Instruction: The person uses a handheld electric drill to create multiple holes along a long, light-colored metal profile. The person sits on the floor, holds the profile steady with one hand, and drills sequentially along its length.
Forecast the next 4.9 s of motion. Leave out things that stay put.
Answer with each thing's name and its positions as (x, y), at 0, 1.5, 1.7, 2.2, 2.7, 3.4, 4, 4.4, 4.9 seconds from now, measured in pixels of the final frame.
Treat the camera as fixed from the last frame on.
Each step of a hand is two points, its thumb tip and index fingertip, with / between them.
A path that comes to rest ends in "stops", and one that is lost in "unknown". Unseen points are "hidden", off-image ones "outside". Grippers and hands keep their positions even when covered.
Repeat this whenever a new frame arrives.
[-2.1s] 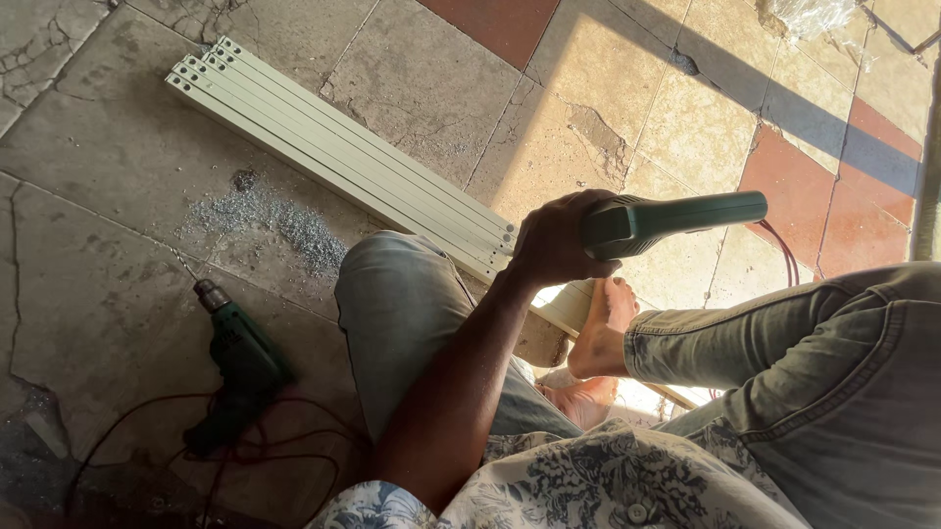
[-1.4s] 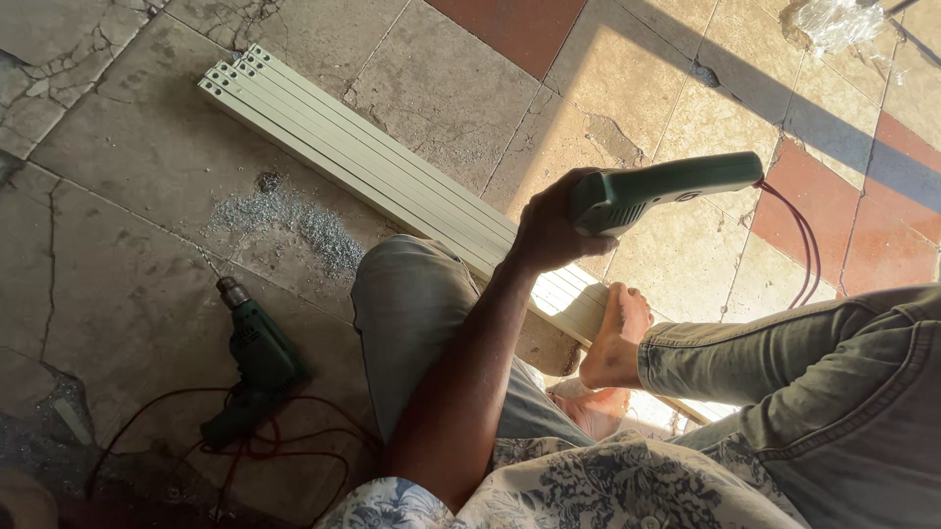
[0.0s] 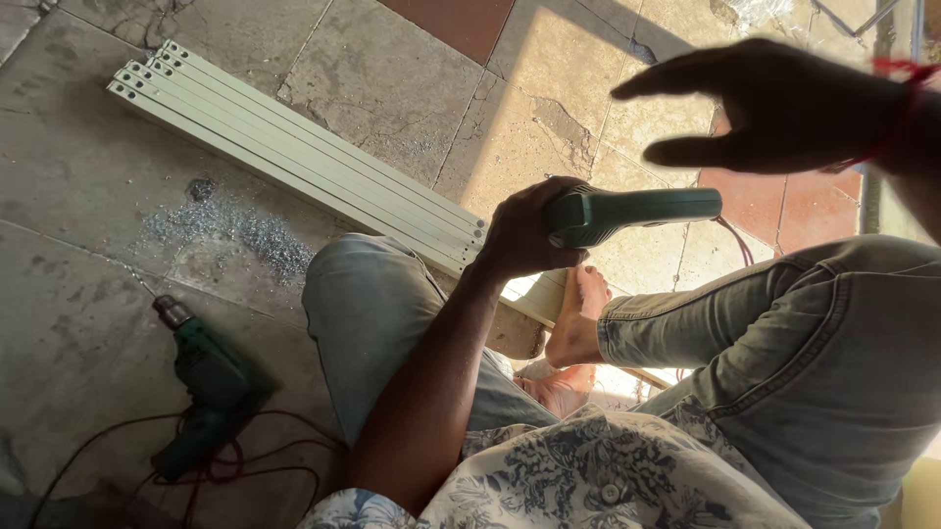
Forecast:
green electric drill with grey metal front: (579, 219) (606, 216) (595, 234) (594, 219) (599, 242) (575, 241) (569, 233) (580, 233) (592, 239)
left hand: (582, 257)/(582, 186) (593, 253)/(572, 192) (569, 275)/(569, 213) (586, 266)/(582, 190) (605, 284)/(603, 195) (608, 266)/(600, 190) (596, 259)/(587, 195) (609, 254)/(599, 187) (620, 264)/(611, 198)
right hand: (607, 243)/(578, 150) (661, 230)/(622, 187) (650, 246)/(599, 204) (640, 231)/(595, 191) (648, 255)/(593, 211) (615, 248)/(573, 220) (612, 252)/(568, 214) (618, 245)/(574, 209) (628, 251)/(584, 215)

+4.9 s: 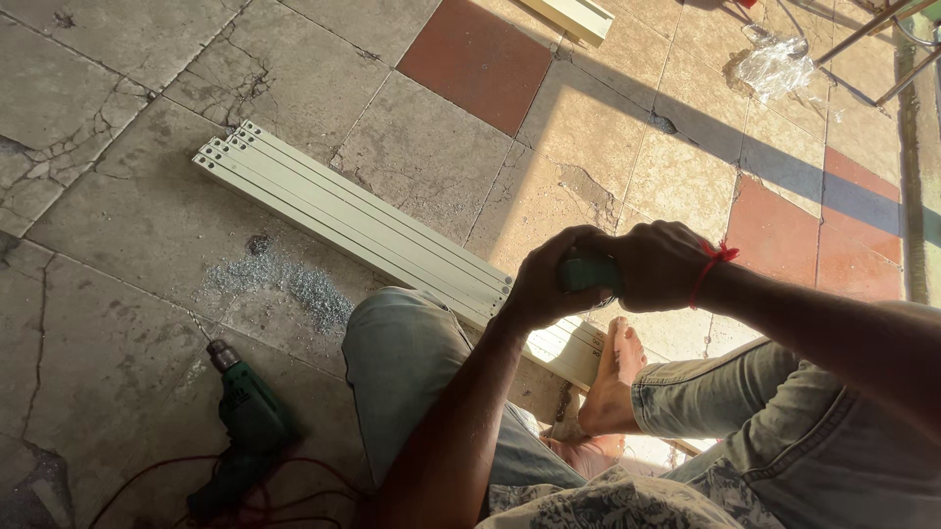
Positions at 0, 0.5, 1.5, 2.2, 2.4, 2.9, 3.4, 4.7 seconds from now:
left hand: (611, 297)/(603, 237) (611, 296)/(603, 237) (611, 296)/(601, 236) (608, 295)/(599, 234) (607, 295)/(595, 229) (613, 296)/(593, 211) (618, 300)/(609, 239) (595, 293)/(585, 238)
right hand: (620, 286)/(579, 252) (619, 283)/(579, 252) (620, 285)/(577, 251) (611, 281)/(571, 241) (623, 293)/(585, 252) (624, 291)/(594, 256) (630, 312)/(592, 257) (624, 297)/(596, 265)

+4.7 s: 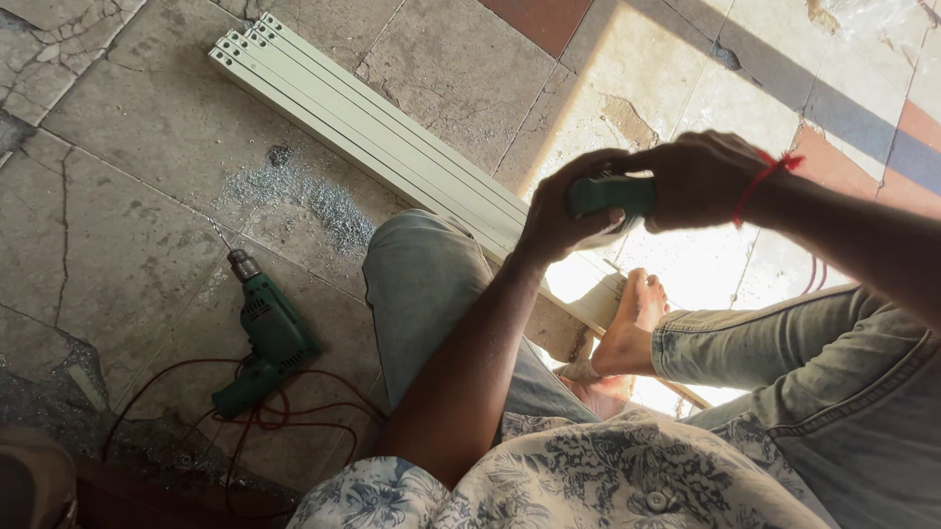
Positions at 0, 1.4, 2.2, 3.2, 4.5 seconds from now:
green electric drill with grey metal front: (607, 198) (625, 179) (620, 218) (650, 224) (611, 237)
left hand: (624, 217)/(621, 156) (642, 192)/(624, 148) (645, 234)/(624, 178) (568, 169)/(619, 179) (613, 189)/(605, 186)
right hand: (655, 226)/(627, 191) (679, 198)/(630, 163) (675, 232)/(626, 194) (708, 239)/(682, 215) (594, 122)/(582, 98)

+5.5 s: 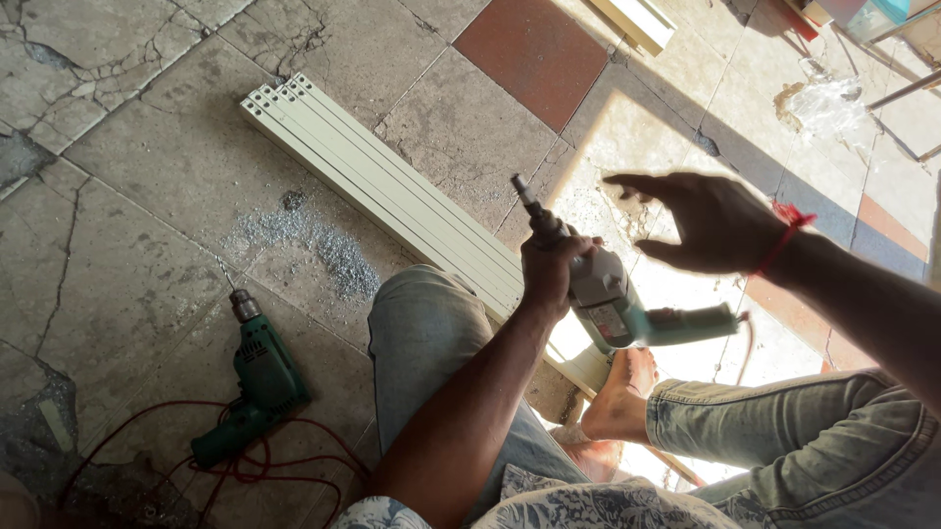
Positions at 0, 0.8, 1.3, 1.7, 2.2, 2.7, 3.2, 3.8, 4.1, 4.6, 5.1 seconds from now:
green electric drill with grey metal front: (607, 301) (635, 293) (622, 281) (622, 281) (621, 275) (584, 275) (590, 283) (620, 277) (599, 292) (616, 270) (589, 280)
left hand: (582, 243)/(575, 237) (579, 272)/(613, 295) (566, 267)/(607, 285) (566, 268)/(600, 285) (562, 263)/(598, 281) (535, 276)/(584, 279) (543, 277)/(581, 278) (565, 270)/(601, 287) (547, 281)/(581, 287) (559, 268)/(599, 285) (542, 277)/(579, 281)
right hand: (633, 249)/(602, 176) (665, 323)/(636, 262) (641, 305)/(620, 253) (636, 311)/(618, 254) (640, 301)/(618, 246) (608, 312)/(580, 254) (617, 321)/(586, 261) (653, 306)/(618, 248) (621, 333)/(594, 270) (647, 298)/(612, 243) (618, 318)/(589, 259)

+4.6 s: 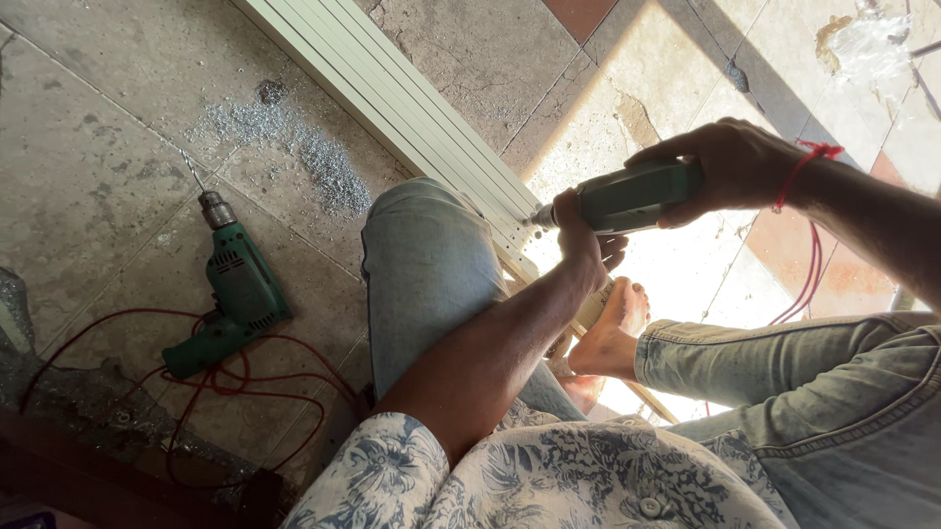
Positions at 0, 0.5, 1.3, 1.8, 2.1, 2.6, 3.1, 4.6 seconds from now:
green electric drill with grey metal front: (629, 198) (600, 207) (619, 221) (658, 231) (648, 243) (640, 241) (645, 231) (626, 236)
left hand: (567, 194)/(604, 216) (548, 202)/(585, 210) (559, 207)/(596, 223) (592, 194)/(619, 209) (585, 216)/(623, 231) (581, 222)/(615, 242) (582, 215)/(622, 239) (570, 218)/(610, 242)
right hand: (663, 228)/(634, 166) (631, 246)/(607, 182) (643, 257)/(618, 186) (699, 289)/(662, 192) (673, 281)/(648, 205) (665, 277)/(643, 209) (672, 263)/(649, 196) (654, 276)/(630, 207)

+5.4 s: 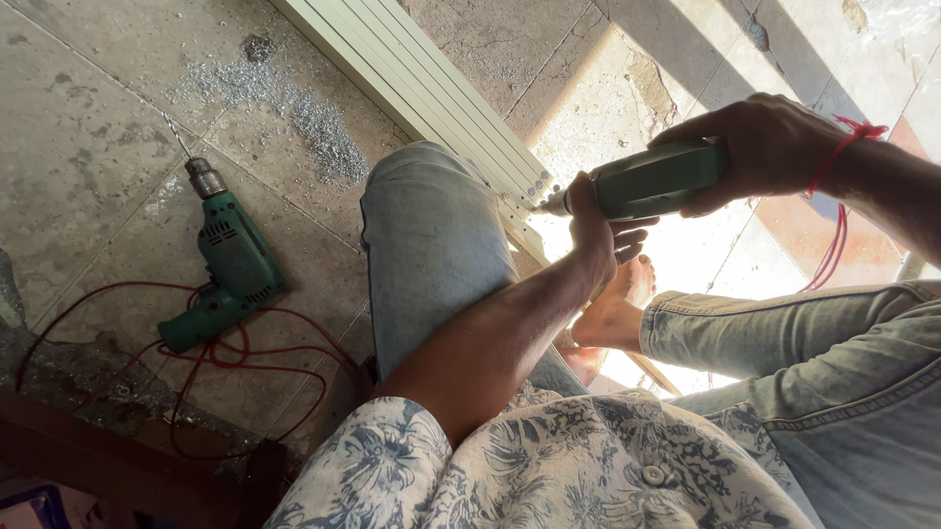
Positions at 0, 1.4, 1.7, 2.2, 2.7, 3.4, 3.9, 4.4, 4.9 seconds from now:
green electric drill with grey metal front: (647, 182) (615, 216) (607, 178) (667, 211) (629, 175) (649, 210) (645, 201) stops
left hand: (579, 177)/(634, 199) (556, 197)/(598, 210) (543, 186)/(607, 196) (596, 189)/(630, 218) (568, 176)/(619, 191) (586, 190)/(619, 212) (584, 186)/(617, 209) stops
right hand: (682, 218)/(655, 152) (665, 262)/(647, 205) (660, 210)/(625, 151) (694, 253)/(665, 175) (662, 208)/(631, 147) (680, 249)/(652, 175) (678, 243)/(648, 170) (677, 242)/(650, 169) (672, 243)/(641, 170)

